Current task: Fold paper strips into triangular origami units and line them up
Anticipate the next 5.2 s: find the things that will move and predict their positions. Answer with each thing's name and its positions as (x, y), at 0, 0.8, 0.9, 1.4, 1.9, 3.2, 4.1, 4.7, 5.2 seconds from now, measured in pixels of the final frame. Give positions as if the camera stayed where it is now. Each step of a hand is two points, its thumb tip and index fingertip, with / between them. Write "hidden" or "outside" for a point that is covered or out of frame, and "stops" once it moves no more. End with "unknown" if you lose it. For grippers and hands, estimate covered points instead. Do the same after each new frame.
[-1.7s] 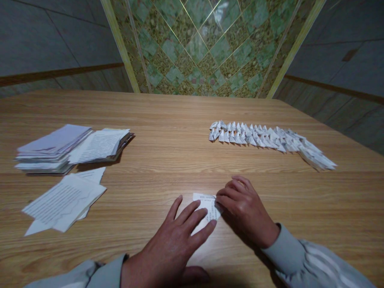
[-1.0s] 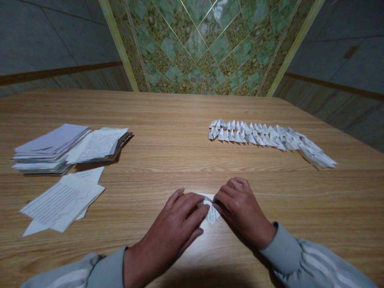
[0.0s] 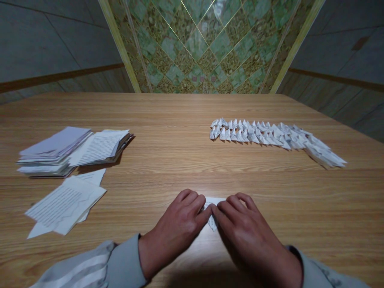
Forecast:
folded printed white paper: (213, 210) (213, 211) (213, 211) (215, 211) (215, 212) (212, 197) stops
left hand: (210, 215)/(210, 212) (191, 212)/(202, 207) (189, 213)/(201, 208) (207, 205)/(211, 200) (207, 207)/(212, 200) (205, 204)/(201, 205) (200, 196)/(197, 199) (200, 198)/(197, 198) (196, 196)/(194, 190)
right hand: (218, 219)/(213, 218) (242, 220)/(234, 220) (243, 220)/(235, 220) (227, 215)/(233, 221) (222, 215)/(222, 202) (221, 207)/(224, 210) (226, 201)/(232, 206) (213, 213)/(207, 210) (223, 213)/(221, 214)

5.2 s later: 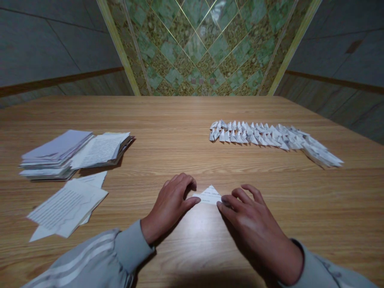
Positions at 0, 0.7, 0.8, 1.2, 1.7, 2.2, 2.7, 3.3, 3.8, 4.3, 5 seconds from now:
folded printed white paper: (211, 196) (211, 194) (212, 193) (212, 203) (212, 205) (215, 205) (212, 204) (218, 195) (209, 197) (210, 202) (212, 205)
left hand: (197, 197)/(195, 191) (208, 200)/(208, 200) (211, 204)/(211, 197) (211, 200)/(209, 202) (204, 197)/(204, 199) (204, 196)/(202, 198) (203, 192)/(205, 196) (199, 184)/(202, 181) (215, 199)/(210, 203) stops
right hand: (223, 214)/(222, 214) (214, 201)/(219, 205) (214, 198)/(218, 203) (215, 202)/(218, 206) (221, 199)/(223, 206) (226, 201)/(230, 205) (222, 201)/(222, 206) (221, 201)/(213, 198) (208, 213)/(204, 191) (210, 205)/(208, 192) (212, 205)/(209, 191)

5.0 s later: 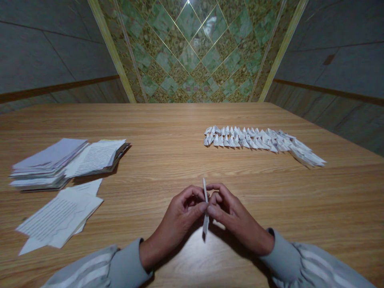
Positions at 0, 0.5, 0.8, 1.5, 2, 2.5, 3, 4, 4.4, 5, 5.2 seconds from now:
folded printed white paper: (206, 206) (209, 208) (210, 204) (210, 204) (208, 208) (204, 210) (206, 216) (211, 210) stops
left hand: (210, 202)/(206, 206) (210, 209)/(208, 211) (206, 212)/(210, 200) (214, 212)/(213, 195) (206, 208)/(207, 196) (200, 204)/(203, 208) (204, 211)/(210, 211) (204, 205)/(210, 203) (206, 201)/(208, 211) (203, 205)/(206, 209) (203, 202)/(206, 207)
right hand: (206, 206)/(203, 193) (210, 199)/(207, 189) (216, 210)/(209, 189) (213, 208)/(206, 199) (212, 209)/(204, 199) (213, 214)/(206, 207) (209, 202)/(212, 204) (213, 195)/(216, 204) (212, 198)/(214, 209) (215, 196)/(216, 202) (216, 197)/(217, 204)

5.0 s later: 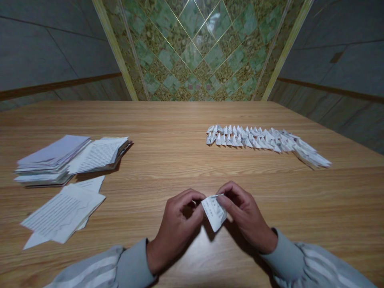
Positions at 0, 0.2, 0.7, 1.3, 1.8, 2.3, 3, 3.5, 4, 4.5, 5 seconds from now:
folded printed white paper: (214, 212) (213, 211) (213, 214) (222, 199) (219, 203) (218, 201) (215, 203) (212, 207) (211, 210) (213, 209) (215, 206)
left hand: (206, 205)/(209, 208) (206, 201)/(208, 206) (209, 202)/(209, 212) (217, 208)/(211, 207) (215, 202)/(214, 210) (212, 199)/(212, 208) (211, 204)/(208, 201) (209, 205)/(209, 202) (212, 208)/(211, 213) (212, 207)/(210, 202) (209, 201)/(209, 209)
right hand: (218, 196)/(218, 201) (219, 197)/(219, 204) (220, 199)/(222, 208) (221, 188)/(224, 198) (217, 191)/(220, 201) (212, 201)/(216, 197) (215, 198)/(219, 201) (214, 205)/(216, 208) (213, 206)/(216, 212) (221, 196)/(221, 204) (224, 194)/(224, 201)

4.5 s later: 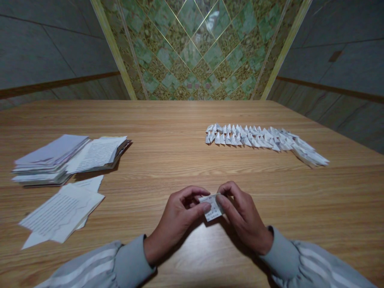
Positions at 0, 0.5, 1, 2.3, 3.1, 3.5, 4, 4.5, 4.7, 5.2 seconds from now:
folded printed white paper: (212, 207) (214, 205) (216, 200) (205, 197) (211, 207) (214, 210) (217, 202) (212, 198) (209, 206) (208, 211)
left hand: (211, 205)/(209, 200) (208, 200)/(208, 207) (221, 212)/(217, 218) (213, 208)/(211, 198) (209, 203)/(208, 208) (212, 207)/(213, 208) (210, 196)/(209, 206) (205, 196)/(207, 200) (204, 206)/(203, 212) (204, 219)/(211, 211)
right hand: (220, 195)/(220, 202) (223, 192)/(223, 200) (225, 188)/(224, 195) (215, 196)/(218, 203) (215, 200)/(215, 204) (215, 198)/(218, 205) (220, 189)/(222, 198) (219, 199)/(218, 201) (212, 211)/(215, 213) (211, 224)/(212, 220)

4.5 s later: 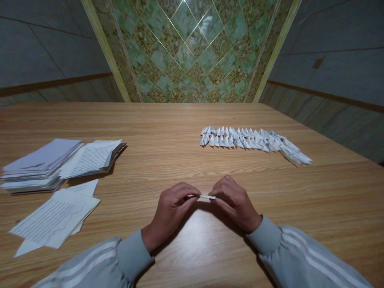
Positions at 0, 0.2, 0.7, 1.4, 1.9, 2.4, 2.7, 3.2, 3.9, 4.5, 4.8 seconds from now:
folded printed white paper: (206, 198) (204, 205) (202, 210) stops
left hand: (199, 196)/(202, 200) (198, 205)/(197, 211) (199, 217)/(205, 210) (197, 211)/(199, 212) (194, 208)/(196, 205) (198, 210)/(202, 209) (200, 213)/(203, 210) (195, 222)/(201, 210) (200, 223)/(208, 211) (192, 224)/(204, 212) (193, 226)/(204, 211)
right hand: (212, 198)/(211, 199) (206, 210)/(209, 212) (205, 222)/(207, 218) (207, 208)/(207, 212) (204, 205)/(203, 207) (204, 203)/(205, 200) (206, 207)/(205, 208) (212, 239)/(207, 211) (208, 226)/(204, 215) (201, 219)/(200, 204) (207, 222)/(200, 211)

